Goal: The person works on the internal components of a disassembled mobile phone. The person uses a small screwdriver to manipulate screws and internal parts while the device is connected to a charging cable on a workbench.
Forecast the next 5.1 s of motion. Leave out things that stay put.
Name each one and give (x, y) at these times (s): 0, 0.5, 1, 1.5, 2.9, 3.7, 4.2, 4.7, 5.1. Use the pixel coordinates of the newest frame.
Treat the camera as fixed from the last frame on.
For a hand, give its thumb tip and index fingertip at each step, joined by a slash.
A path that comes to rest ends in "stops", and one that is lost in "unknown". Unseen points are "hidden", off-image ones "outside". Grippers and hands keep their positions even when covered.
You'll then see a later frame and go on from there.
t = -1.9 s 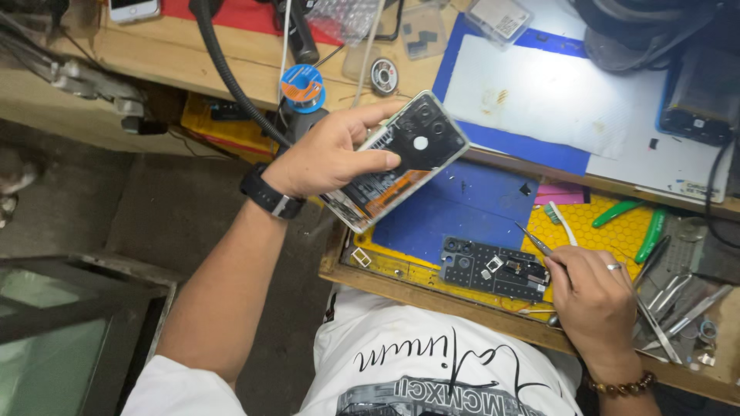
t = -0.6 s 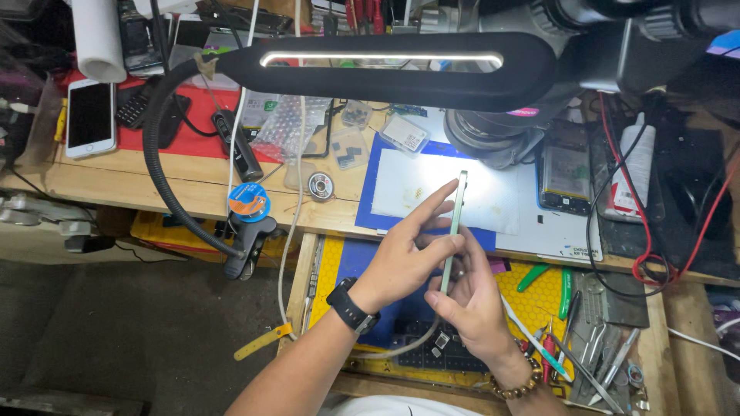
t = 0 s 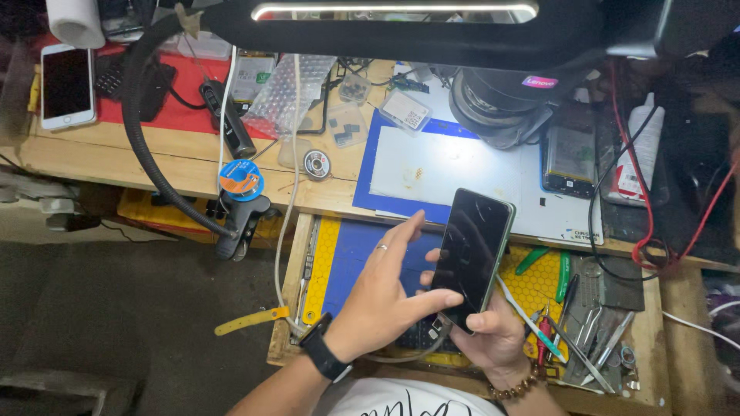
opened smartphone: (472, 259) (473, 259) (470, 248) (434, 229) (436, 228) stops
small black speaker module: hidden hidden hidden hidden (468, 328) (481, 283) (469, 285) (455, 291) (449, 292)
left hand: (456, 298)/(419, 211) (304, 357)/(317, 342) (338, 363)/(347, 331) (435, 244)/(447, 218) (434, 259)/(437, 222) stops
right hand: (474, 321)/(448, 250) (478, 322)/(450, 247) (466, 305)/(452, 240) (415, 291)/(467, 221) (469, 337)/(476, 321) (485, 295)/(486, 273) (484, 291)/(486, 281) (473, 304)/(469, 292) (472, 312)/(465, 295)

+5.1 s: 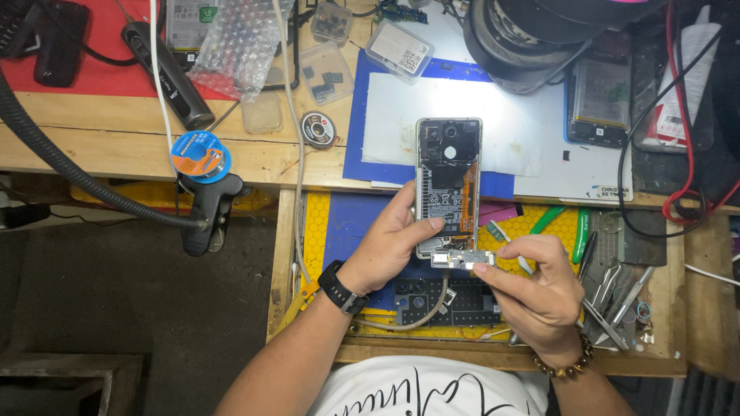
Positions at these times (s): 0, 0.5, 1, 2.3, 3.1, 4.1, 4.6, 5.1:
opened smartphone: (449, 188) (449, 188) (448, 188) (451, 186) (465, 184) (474, 184) (477, 182) (466, 179)
small black speaker module: (462, 260) (449, 249) (449, 248) (453, 244) (461, 244) stops
gray charging cable: (422, 321) (423, 320) (423, 322) (425, 320) (431, 315) (434, 312) (436, 311) (428, 315)
left hand: (441, 221)/(448, 180) (441, 221)/(446, 179) (443, 233)/(447, 180) (450, 242)/(453, 177) (448, 240)/(457, 216) (439, 246)/(462, 206) (441, 248)/(464, 207) (446, 238)/(450, 210)
right hand: (489, 279)/(482, 265) (479, 253)/(480, 241) (475, 244)/(473, 233) (474, 239)/(473, 228) (475, 242)/(476, 225) (472, 238)/(473, 219) (468, 240)/(476, 215) (479, 232)/(471, 215)

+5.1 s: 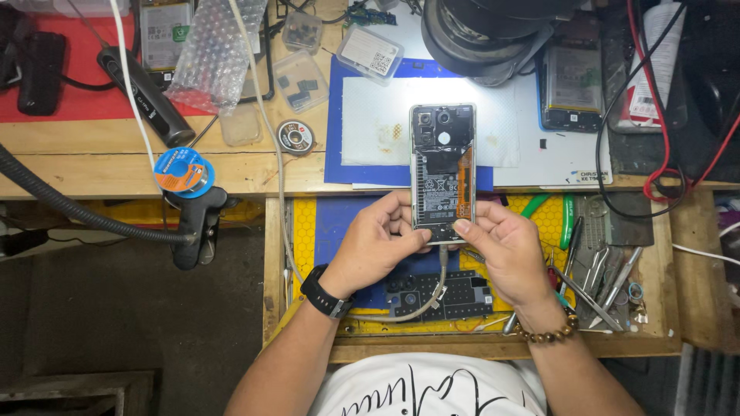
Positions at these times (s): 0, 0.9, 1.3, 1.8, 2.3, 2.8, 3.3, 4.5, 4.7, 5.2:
opened smartphone: (443, 174) (432, 177) (422, 176) (410, 158) (404, 163) stops
small silver screwdriver with red cap: hidden (502, 272) (493, 270) (477, 274) (468, 266) (445, 258) (434, 254) (460, 257) (485, 271) (489, 285)
small black speaker module: (442, 233) (435, 231) (422, 229) (407, 212) (399, 217) stops
gray charging cable: (419, 312) (412, 319) (400, 322) (385, 311) stops
left hand: (426, 234)/(430, 206) (416, 224)/(423, 214) (403, 217)/(412, 213) (386, 204)/(394, 204) (333, 220)/(340, 221) (362, 238)/(359, 227) (366, 237)/(364, 223) (362, 234)/(361, 228) (395, 259)/(383, 249) (418, 273)/(414, 268)
right hand: (460, 226)/(451, 209) (502, 270)/(504, 263) (494, 277)/(499, 267) (481, 282)/(478, 266) (469, 272)/(475, 259) (440, 261)/(441, 249) (424, 255)/(429, 245) (459, 260)/(463, 250) (489, 277)/(496, 264) (492, 290)/(497, 280)

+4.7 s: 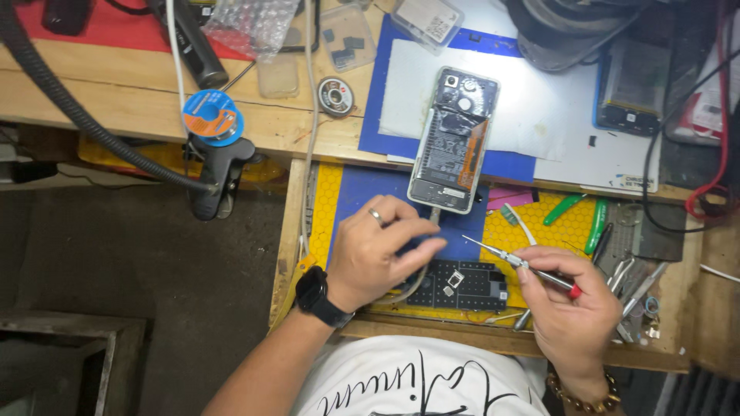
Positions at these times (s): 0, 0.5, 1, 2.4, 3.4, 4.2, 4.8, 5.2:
small silver screwdriver with red cap: (523, 265) (531, 280) (541, 268) (537, 200) (502, 196) (499, 201) (503, 205) (505, 204)
left hand: (438, 240)/(428, 228) (461, 258)/(459, 252) (465, 262)/(465, 255) (451, 189)/(461, 193) (447, 195)/(459, 192) stops
right hand: (527, 271)/(537, 259) (532, 285)/(542, 275) (557, 283)/(555, 270) (520, 208)/(563, 163) (496, 216)/(498, 185) (486, 209)/(499, 185) (502, 219)/(506, 188) (488, 212)/(503, 185)

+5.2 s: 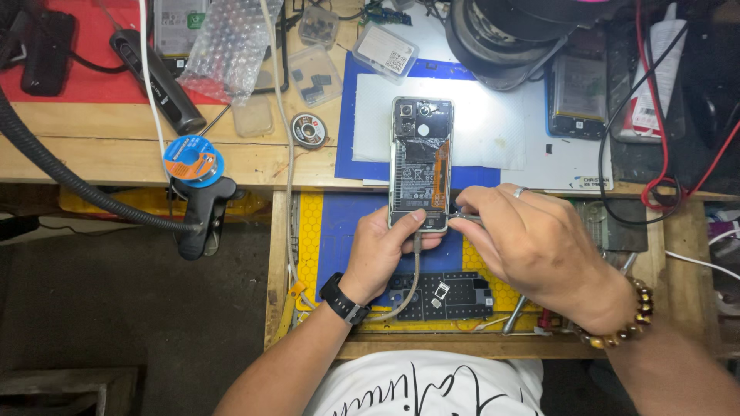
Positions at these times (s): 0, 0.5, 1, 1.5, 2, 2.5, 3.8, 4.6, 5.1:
opened smartphone: (420, 165) (413, 163) (362, 155) (368, 154) (377, 157) stops
small silver screwdriver with red cap: (469, 217) (484, 221) (450, 233) (436, 235) (487, 231) (459, 214) (397, 204) (405, 203) (400, 194)
small black speaker module: (422, 220) (416, 216) (366, 205) (373, 205) (385, 208) stops
gray charging cable: (401, 306) (397, 310) (376, 314) (382, 310) (386, 310) (389, 303) stops
left hand: (420, 213)/(433, 209) (410, 208)/(424, 204) (359, 195)/(373, 192) (369, 197)/(382, 190) (379, 201)/(391, 192) (375, 205)/(395, 191) (378, 206)/(397, 192) stops
right hand: (456, 225)/(466, 201) (467, 233)/(477, 195) (440, 233)/(457, 218) (429, 239)/(446, 225) (479, 233)/(505, 213) (445, 219)/(469, 196) (394, 222)/(394, 196) (399, 225)/(393, 191) (390, 212)/(387, 173)

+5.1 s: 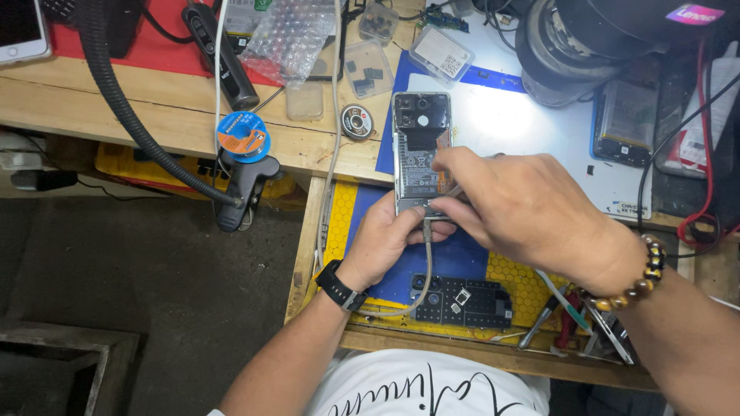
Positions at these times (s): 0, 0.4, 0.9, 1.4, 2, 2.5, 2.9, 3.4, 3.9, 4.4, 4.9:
opened smartphone: (423, 155) (420, 155) (421, 153) (423, 155) (423, 156) (425, 156) (415, 153) (409, 150) (416, 154) (427, 153) (426, 157)
small silver screwdriver with red cap: (456, 191) (454, 199) (448, 204) (451, 207) (455, 207) (453, 207) (533, 224) (482, 232) (498, 233) (524, 241) (521, 223)
small black speaker module: (422, 207) (418, 207) (420, 208) (425, 209) (423, 209) (422, 208) (411, 203) (400, 200) (412, 204) (424, 206) (425, 209)
gray charging cable: (417, 302) (415, 304) (417, 303) (418, 303) (418, 302) (419, 303) (403, 309) (391, 311) (405, 308) (415, 303) (415, 306)
left hand: (422, 205)/(437, 192) (424, 209)/(438, 194) (424, 210)/(437, 194) (426, 212)/(438, 199) (426, 212)/(438, 200) (426, 211)/(438, 199) (403, 198)/(423, 188) (389, 192)/(410, 183) (401, 194)/(420, 187) (415, 200)/(432, 196) (428, 210)/(435, 196)
right hand: (442, 207)/(447, 168) (440, 212)/(447, 176) (444, 223)/(446, 177) (452, 228)/(448, 172) (446, 220)/(448, 181) (447, 220)/(442, 178) (514, 224)/(544, 198) (468, 233)/(493, 216) (484, 235)/(510, 219) (508, 243)/(534, 226) (510, 222)/(541, 203)

